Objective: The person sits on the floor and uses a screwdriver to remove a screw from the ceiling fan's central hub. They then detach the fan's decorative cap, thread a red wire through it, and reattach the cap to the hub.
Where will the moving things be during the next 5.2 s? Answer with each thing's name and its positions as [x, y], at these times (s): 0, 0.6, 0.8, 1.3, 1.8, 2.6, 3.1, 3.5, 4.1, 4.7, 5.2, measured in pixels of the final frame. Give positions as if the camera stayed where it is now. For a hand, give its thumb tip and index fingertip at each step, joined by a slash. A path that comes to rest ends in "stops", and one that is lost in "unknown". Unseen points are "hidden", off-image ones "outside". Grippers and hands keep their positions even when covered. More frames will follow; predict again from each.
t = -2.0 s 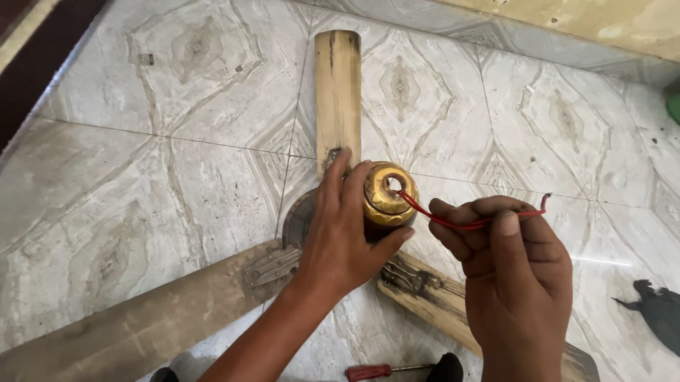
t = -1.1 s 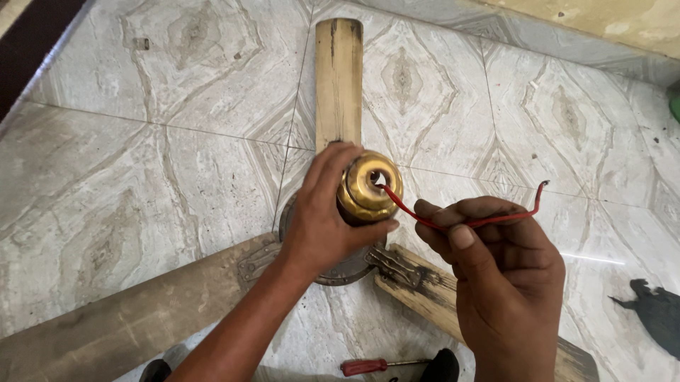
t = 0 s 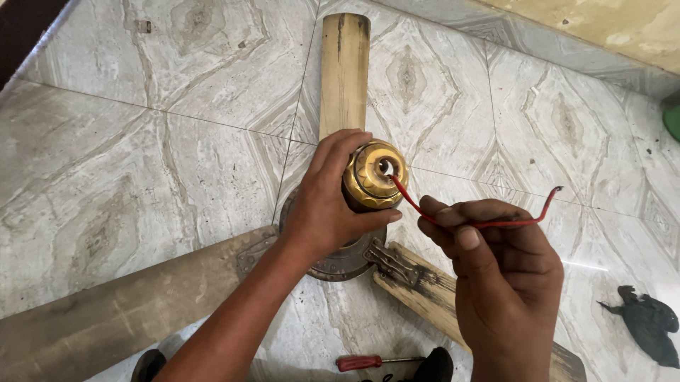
brown and gold decorative fan cap: [375, 177] [378, 178] [378, 178] [364, 198] [347, 214] [348, 216] [348, 209] stops
red wire pair: [475, 225] [459, 226] [468, 198] [481, 188] [480, 184] [489, 193] [456, 203] stops
metal shackle clamp: hidden hidden hidden hidden hidden hidden hidden hidden hidden outside [340, 288]
left hand: [396, 218]/[367, 135] [395, 219]/[371, 141] [393, 217]/[365, 141] [374, 232]/[351, 175] [360, 241]/[344, 189] [351, 254]/[333, 178] [226, 248]/[205, 182] outside outside outside [324, 275]/[341, 280]
right hand: [468, 229]/[466, 207] [402, 207]/[403, 182] [415, 186]/[409, 168] [442, 182]/[437, 171] [437, 180]/[431, 168] [451, 187]/[446, 173] [415, 241]/[401, 228] [369, 272]/[362, 263] [368, 278]/[364, 266] [374, 281]/[365, 262] [361, 295]/[342, 278]

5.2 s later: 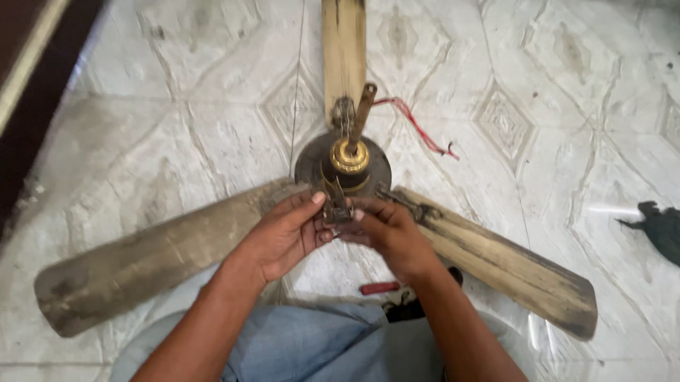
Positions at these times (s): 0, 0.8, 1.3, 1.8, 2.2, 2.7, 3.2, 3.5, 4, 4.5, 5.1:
brown and gold decorative fan cap: [346, 163] [346, 163] [346, 163] [346, 163] [346, 163] [346, 163] [346, 163] [346, 163] [346, 163] [360, 163] [391, 120]
metal shackle clamp: [337, 207] [315, 209] [337, 245] [342, 249] [357, 238] [356, 240] [355, 241] [353, 243] [353, 244] [332, 241] [323, 220]
small metal bolt: hidden hidden [380, 229] [379, 224] [362, 230] [359, 232] [359, 229] hidden hidden hidden hidden
left hand: [319, 194]/[335, 200] [325, 207]/[324, 201] [337, 255]/[339, 240] [333, 251]/[341, 235] [355, 228]/[360, 223] [348, 224]/[352, 228] [350, 223]/[355, 221] [352, 220]/[352, 224] [352, 222]/[357, 226] [330, 214]/[338, 218] [337, 206]/[345, 214]
right hand: [356, 213]/[341, 203] [396, 259]/[398, 255] [391, 224]/[393, 216] [389, 228]/[389, 216] [367, 234]/[365, 222] [362, 238]/[363, 229] [361, 234]/[361, 225] [360, 235]/[358, 227] [356, 238]/[357, 232] [344, 199]/[380, 160] [359, 146]/[384, 115]

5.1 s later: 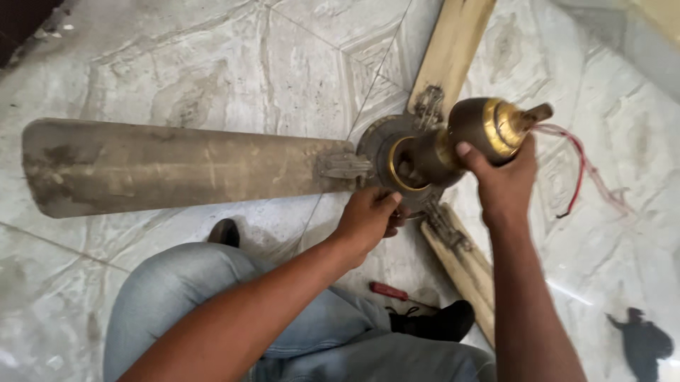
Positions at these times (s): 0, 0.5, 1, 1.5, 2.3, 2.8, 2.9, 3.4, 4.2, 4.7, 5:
brown and gold decorative fan cap: [487, 129] [489, 132] [487, 134] [471, 135] [458, 148] [459, 141] [464, 138] [472, 153] [563, 150] [600, 187] [566, 202]
red wire pair: [582, 164] [582, 164] [582, 164] [582, 164] [584, 182] [573, 170] [572, 174] [599, 173] outside stops
metal shackle clamp: [398, 214] [393, 224] [387, 233] [381, 242] stops
left hand: [399, 199]/[403, 209] [390, 193]/[393, 191] [468, 163]/[456, 109] [475, 144]/[479, 118] [470, 131]/[487, 121] [476, 145]/[484, 126] [477, 146]/[487, 126] [487, 156]/[503, 139] [568, 171]/[583, 146] [551, 192]/[578, 127] [544, 170]/[569, 142]
right hand: [463, 148]/[500, 125] [458, 151]/[503, 127] [462, 148]/[508, 124] [469, 153]/[507, 124] [553, 149]/[558, 140] [543, 149]/[543, 145] [538, 149]/[543, 147] [549, 146]/[547, 147] [561, 206]/[643, 134] [555, 207]/outside [536, 221]/outside

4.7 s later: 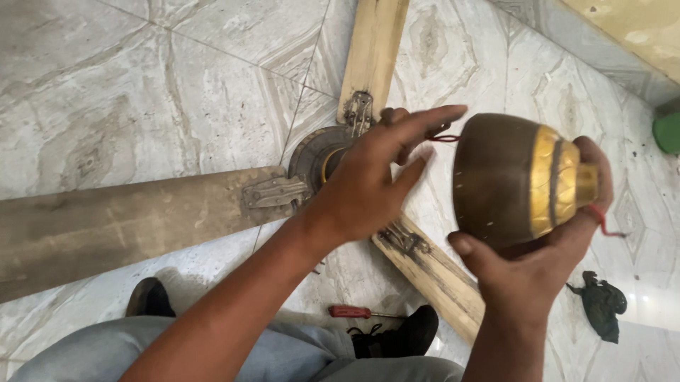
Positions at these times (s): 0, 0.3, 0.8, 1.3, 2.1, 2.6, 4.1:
brown and gold decorative fan cap: [517, 183] [501, 198] outside [596, 241] [603, 278] [476, 290] [361, 159]
red wire pair: [598, 216] [598, 216] [451, 180] [453, 187] [453, 187] [453, 187] [446, 252]
left hand: [463, 206]/[482, 133] [454, 181]/[473, 152] [447, 140]/[456, 125] [385, 363]/[378, 321] [393, 304]/[385, 274] outside/[584, 274] [321, 123]/[369, 130]
right hand: [462, 231]/[586, 156] [446, 248]/[583, 173] outside outside/[604, 204] outside/[584, 216] [593, 286]/[487, 237] [413, 266]/[425, 241]

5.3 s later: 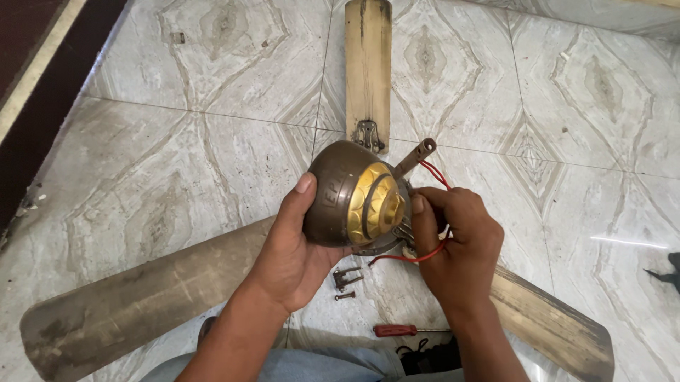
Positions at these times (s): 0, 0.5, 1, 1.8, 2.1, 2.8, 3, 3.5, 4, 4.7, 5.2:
brown and gold decorative fan cap: [353, 197] [343, 191] [346, 195] [344, 194] [351, 200] [356, 202] [354, 202] [360, 206] [371, 212] [380, 217] [378, 208]
red wire pair: [433, 248] [431, 237] [421, 192] [434, 182] [464, 173] [463, 159] [456, 166] [467, 158] [455, 159] [436, 152] [436, 152]
left hand: [304, 173]/[356, 172] [300, 172]/[350, 170] [306, 176]/[354, 177] [303, 174]/[350, 173] [304, 176]/[355, 175] [319, 180]/[367, 182] [322, 182]/[368, 184] [336, 192]/[376, 190] [359, 225]/[348, 169] [364, 234]/[361, 173] [384, 252]/[347, 159]
right hand: [418, 200]/[419, 195] [393, 218]/[408, 203] [413, 259]/[409, 243] [417, 260]/[412, 251] [453, 210]/[457, 210] [429, 200]/[452, 177] [422, 207]/[468, 158] [428, 200]/[466, 156] [426, 201]/[432, 182] [473, 182]/[408, 176] [439, 184]/[404, 179]

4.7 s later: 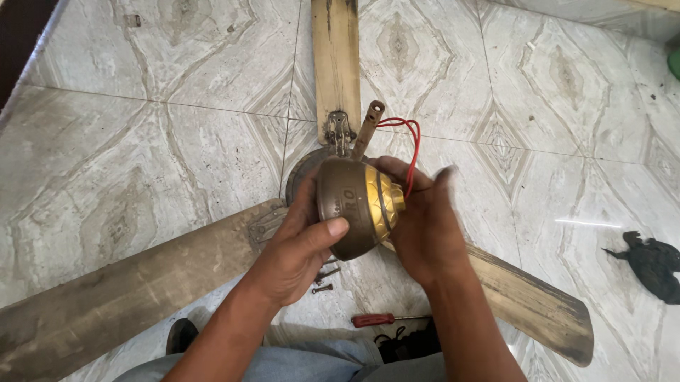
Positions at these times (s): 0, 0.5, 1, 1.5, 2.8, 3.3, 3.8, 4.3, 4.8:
brown and gold decorative fan cap: [357, 207] [354, 198] [371, 203] [373, 206] [358, 210] [376, 174] [382, 167] [391, 168] [406, 164]
red wire pair: [414, 146] [414, 146] [414, 146] [414, 146] [376, 146] [369, 184] [374, 192] [441, 223] [462, 209]
left hand: [340, 224]/[336, 162] [361, 242]/[321, 148] [393, 264]/[347, 164] [400, 271]/[380, 206] [369, 229]/[356, 220] [369, 219]/[353, 219] [376, 225]/[350, 213] [381, 233]/[341, 185] [380, 193]/[361, 168]
right hand: [447, 168]/[384, 164] [415, 172]/[380, 168] [416, 162]/[389, 163] [416, 162]/[374, 159] [378, 266]/[392, 158] [417, 176]/[399, 179] [386, 195]/[425, 148] [404, 177]/[411, 170] [410, 170]/[419, 156]

